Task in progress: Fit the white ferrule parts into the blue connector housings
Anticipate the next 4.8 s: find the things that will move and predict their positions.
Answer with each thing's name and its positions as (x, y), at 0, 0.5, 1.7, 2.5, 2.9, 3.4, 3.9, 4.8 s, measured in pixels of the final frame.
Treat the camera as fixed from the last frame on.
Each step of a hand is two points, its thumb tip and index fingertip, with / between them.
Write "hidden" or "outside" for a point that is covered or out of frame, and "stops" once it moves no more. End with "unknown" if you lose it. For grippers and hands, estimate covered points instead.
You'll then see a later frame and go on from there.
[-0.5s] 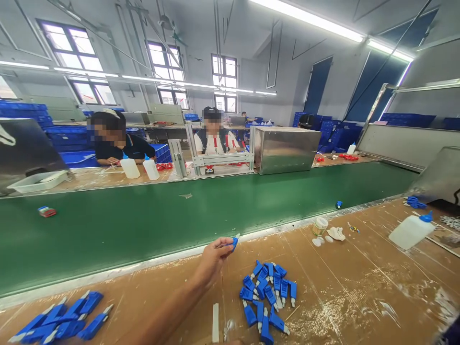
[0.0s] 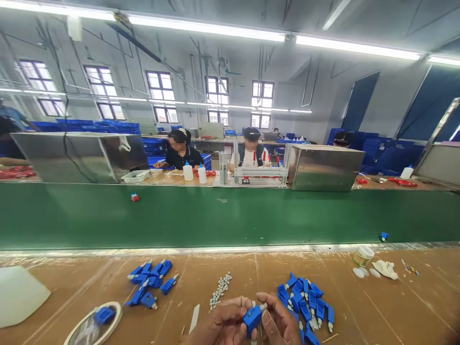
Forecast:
blue connector housing with white tip: (253, 318) outside (214, 322) (217, 328) (218, 339) (218, 342) outside (194, 299)
thin wooden applicator stick: hidden hidden hidden outside (233, 326) (228, 326) (228, 328) outside
left hand: (249, 314)/(250, 314) outside (218, 313)/(222, 315) (220, 317)/(218, 329) (221, 327)/(217, 339) (221, 326)/(220, 337) (220, 332)/(222, 340) (196, 290)/(197, 292)

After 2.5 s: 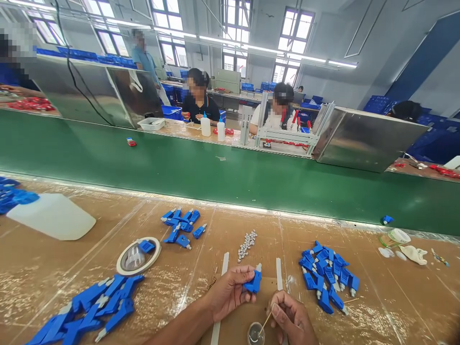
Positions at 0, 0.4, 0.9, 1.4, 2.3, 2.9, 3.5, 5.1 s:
blue connector housing with white tip: (254, 281) (255, 289) (256, 292) (255, 296) (229, 252) (236, 255) (244, 269) (253, 281)
thin wooden applicator stick: (265, 323) (273, 285) (269, 284) (269, 286) (256, 324) hidden hidden hidden
small white ferrule: hidden hidden hidden hidden hidden (254, 238) (257, 279) hidden
left hand: (257, 274)/(254, 281) (258, 281)/(254, 289) (259, 281)/(257, 288) (258, 285)/(258, 290) (231, 245)/(232, 246) (236, 247)/(234, 251) (246, 260)/(247, 265) (253, 277)/(254, 282)
right hand: (274, 303)/(269, 316) (284, 282)/(276, 285) (274, 284)/(267, 288) (273, 286)/(267, 291) (265, 265)/(265, 273) (258, 242)/(253, 249) (257, 274)/(255, 279) (260, 273)/(259, 283)

